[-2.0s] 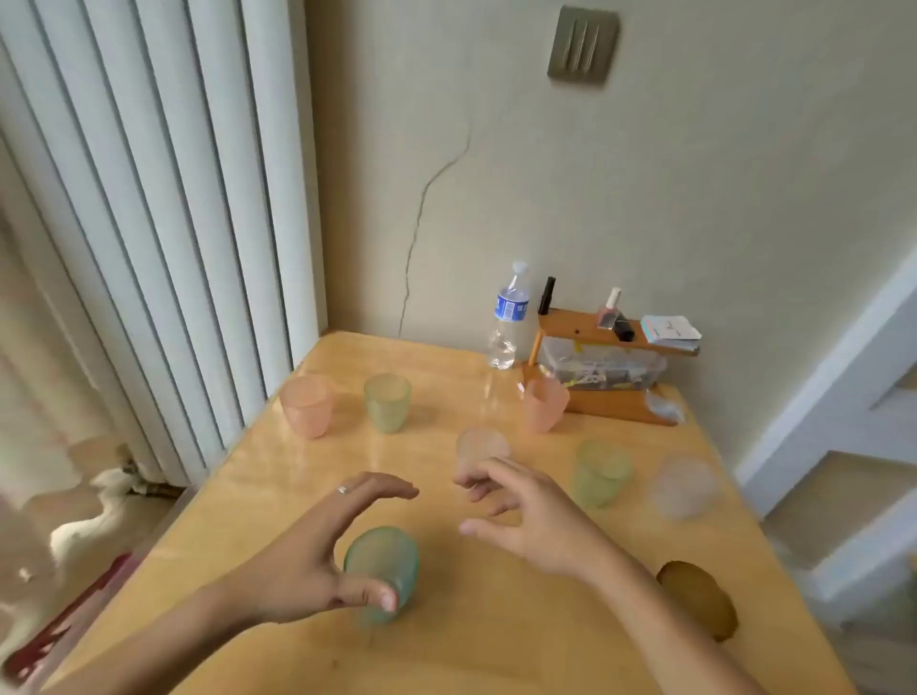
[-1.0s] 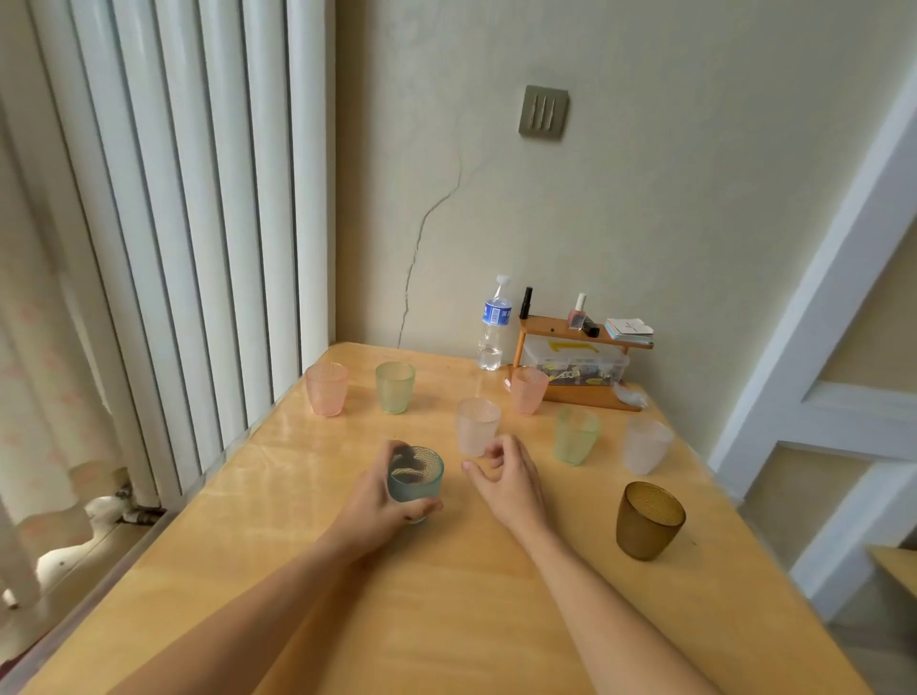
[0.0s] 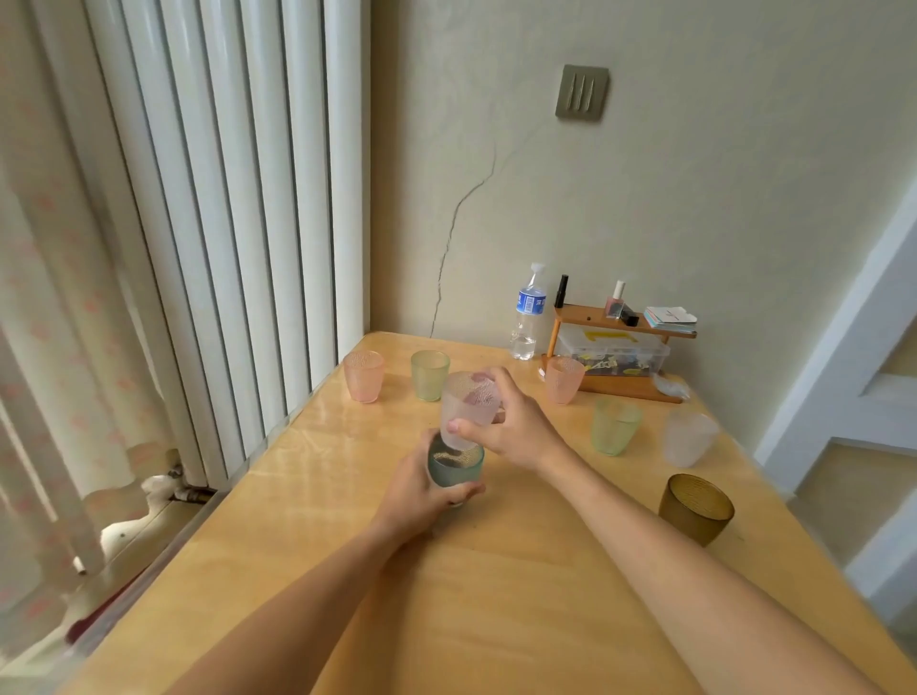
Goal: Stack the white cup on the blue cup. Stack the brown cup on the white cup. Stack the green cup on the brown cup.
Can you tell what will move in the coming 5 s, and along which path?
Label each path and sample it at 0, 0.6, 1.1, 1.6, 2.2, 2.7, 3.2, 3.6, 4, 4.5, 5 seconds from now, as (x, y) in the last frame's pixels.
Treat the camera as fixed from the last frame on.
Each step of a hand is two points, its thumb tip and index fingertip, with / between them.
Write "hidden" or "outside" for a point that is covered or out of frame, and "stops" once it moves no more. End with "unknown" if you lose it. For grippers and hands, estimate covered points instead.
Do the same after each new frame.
blue cup: (456, 467) (451, 473) (462, 488) (491, 514) (489, 516) (486, 518) (498, 520) (498, 503) (497, 502) (498, 510) (491, 520)
white frosted cup: (467, 408) (457, 440) (462, 444) (488, 461) (489, 463) (483, 476) (494, 468) (499, 452) (496, 452) (497, 457) (494, 470)
brown cup: (695, 509) (695, 509) (695, 509) (677, 513) (511, 419) (487, 441) (499, 435) (513, 424) (510, 423) (509, 431) (500, 450)
green cup: (615, 427) (615, 427) (615, 427) (615, 427) (615, 427) (615, 427) (615, 427) (603, 414) (601, 415) (539, 374) (509, 411)
left hand: (482, 488)/(458, 441) (462, 498)/(455, 447) (490, 473)/(463, 437) (522, 503)/(498, 458) (519, 506)/(490, 451) (516, 507)/(484, 459) (529, 468)/(495, 431) (536, 448)/(515, 422) (535, 448)/(512, 426) (534, 460)/(509, 427) (534, 504)/(495, 429)
right hand: (450, 425)/(471, 380) (438, 472)/(461, 422) (478, 447)/(499, 416) (666, 522)/(669, 479) (492, 434)/(503, 369) (462, 456)/(468, 396) (523, 386)/(518, 377) (591, 413)/(616, 391) (587, 413)/(618, 394) (533, 368)/(550, 331) (485, 443)/(501, 381)

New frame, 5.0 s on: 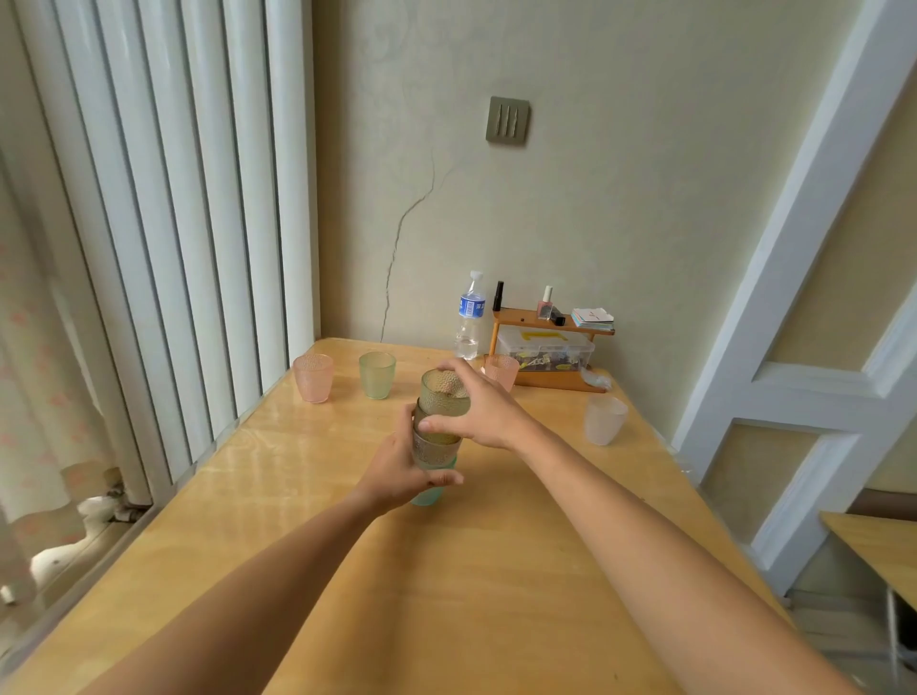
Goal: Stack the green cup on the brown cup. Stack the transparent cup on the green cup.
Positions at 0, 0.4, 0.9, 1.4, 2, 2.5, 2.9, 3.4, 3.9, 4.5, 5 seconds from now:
blue cup: (428, 492) (440, 461) (451, 455) (457, 450) (456, 445) (453, 450) (451, 449) (450, 451) (442, 435) (428, 427) (428, 427)
white frosted cup: (434, 453) (441, 431) (447, 425) hidden hidden hidden hidden hidden (445, 415) (431, 408) (431, 409)
brown cup: (437, 433) (442, 411) (448, 405) (458, 395) (461, 389) (457, 395) (451, 396) (449, 405) (445, 391) (429, 382) (430, 384)
green cup: (443, 397) (444, 375) (451, 373) (456, 369) (459, 365) (455, 370) (448, 381) (454, 379) (448, 377) (435, 369) (435, 370)
transparent cup: (603, 420) (603, 420) (603, 420) (603, 420) (601, 410) (507, 319) (453, 348) (457, 351) (452, 349) (438, 343) (438, 344)
left hand: (465, 475)/(432, 414) (477, 447)/(435, 391) (477, 439)/(444, 400) (481, 398)/(451, 375) (482, 393)/(454, 369) (479, 407)/(451, 379) (479, 413)/(450, 379) (475, 425)/(452, 388) (387, 432)/(398, 406) (341, 386)/(293, 357) (336, 369)/(298, 346)
right hand: (419, 423)/(434, 371) (425, 402)/(459, 336) (432, 394)/(463, 348) (529, 370)/(541, 362) (588, 416)/(619, 399) (488, 331)/(516, 298) (437, 361)/(458, 319) (434, 385)/(471, 345) (418, 435)/(456, 411) (406, 429)/(443, 401) (406, 428)/(447, 401)

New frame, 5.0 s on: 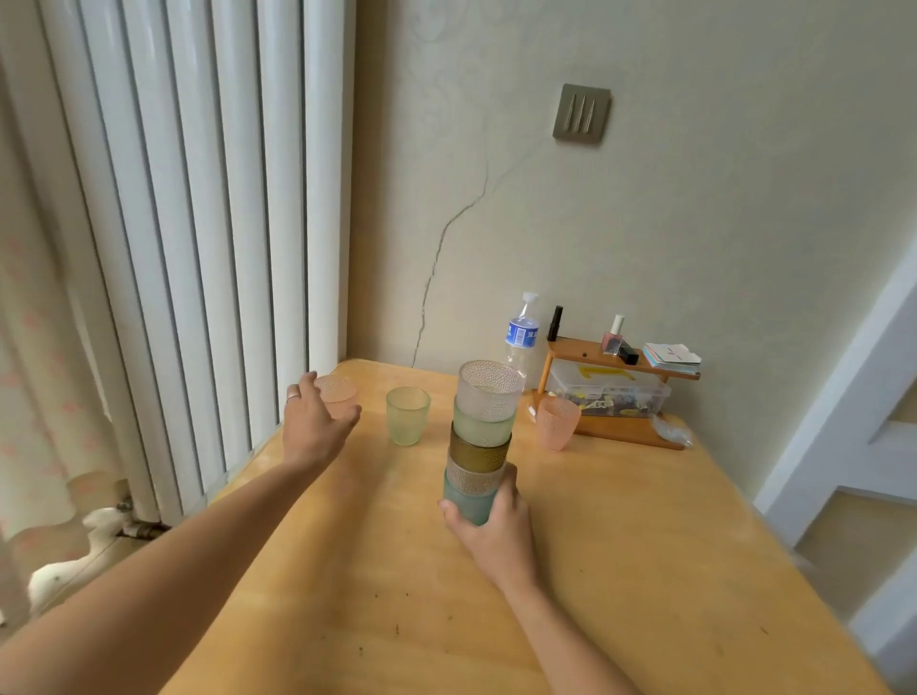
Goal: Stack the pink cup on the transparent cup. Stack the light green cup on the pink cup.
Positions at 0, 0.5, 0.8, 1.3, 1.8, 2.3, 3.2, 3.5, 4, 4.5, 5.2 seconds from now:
transparent cup: (487, 391) (497, 401) (493, 402) (493, 414) (493, 402) (486, 400) (489, 405) (493, 407) (487, 401) stops
pink cup: (335, 397) (415, 330) (494, 310) (497, 374) (493, 363) (490, 362) (493, 369) (497, 381) (488, 371) stops
light green cup: (407, 414) (407, 414) (407, 414) (407, 414) (407, 414) (415, 403) (493, 285) (501, 342) (493, 333) stops
pink cup: (557, 423) (557, 423) (557, 423) (557, 423) (557, 423) (557, 423) (557, 423) (557, 423) (557, 423) (560, 420) (556, 378)
left hand: (357, 410)/(313, 377) (443, 336)/(397, 294) (526, 329)/(481, 270) (526, 397)/(485, 339) (492, 382)/(472, 354) (436, 416)/(404, 377) (522, 292)/(486, 244) (530, 360)/(491, 299) (517, 440)/(483, 393) (514, 427)/(489, 381) (510, 435)/(484, 397)
right hand: (440, 502)/(493, 464) (442, 513)/(497, 478) (442, 514)/(491, 486) (444, 515)/(489, 485) (443, 497)/(490, 464) (443, 497)/(491, 460) (443, 507)/(489, 467) (445, 511)/(489, 473) (490, 493)/(512, 464) (555, 422)/(581, 415) (538, 369)/(568, 355)

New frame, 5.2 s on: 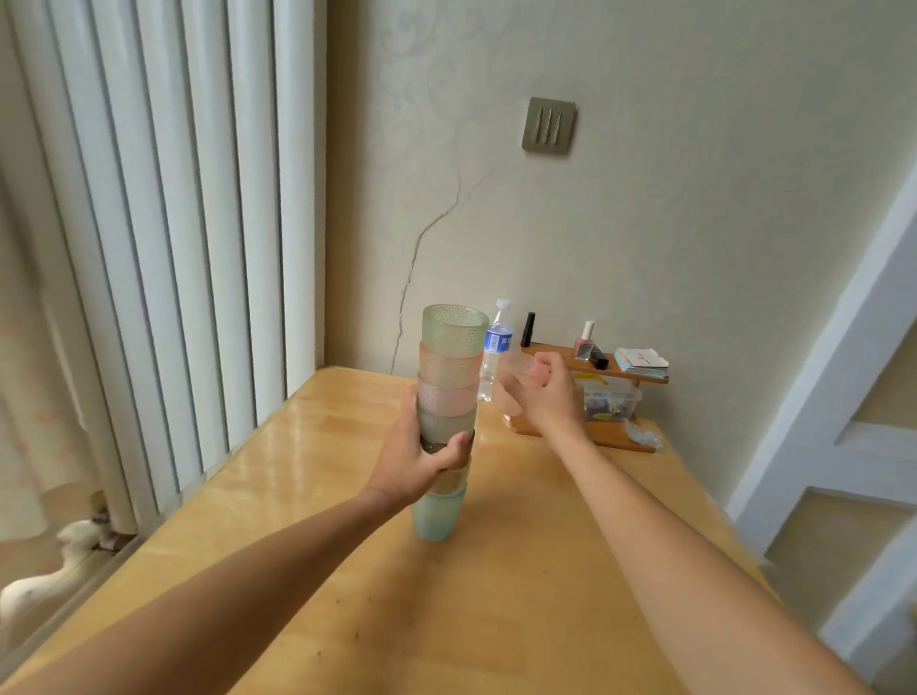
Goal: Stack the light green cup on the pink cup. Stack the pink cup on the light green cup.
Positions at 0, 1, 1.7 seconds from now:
pink cup: (520, 383) (454, 308) (453, 310)
left hand: (470, 439)/(446, 401) (483, 430)/(441, 376) (480, 403)/(457, 336)
right hand: (503, 374)/(534, 360) (431, 314)/(475, 274) (423, 342)/(470, 279)

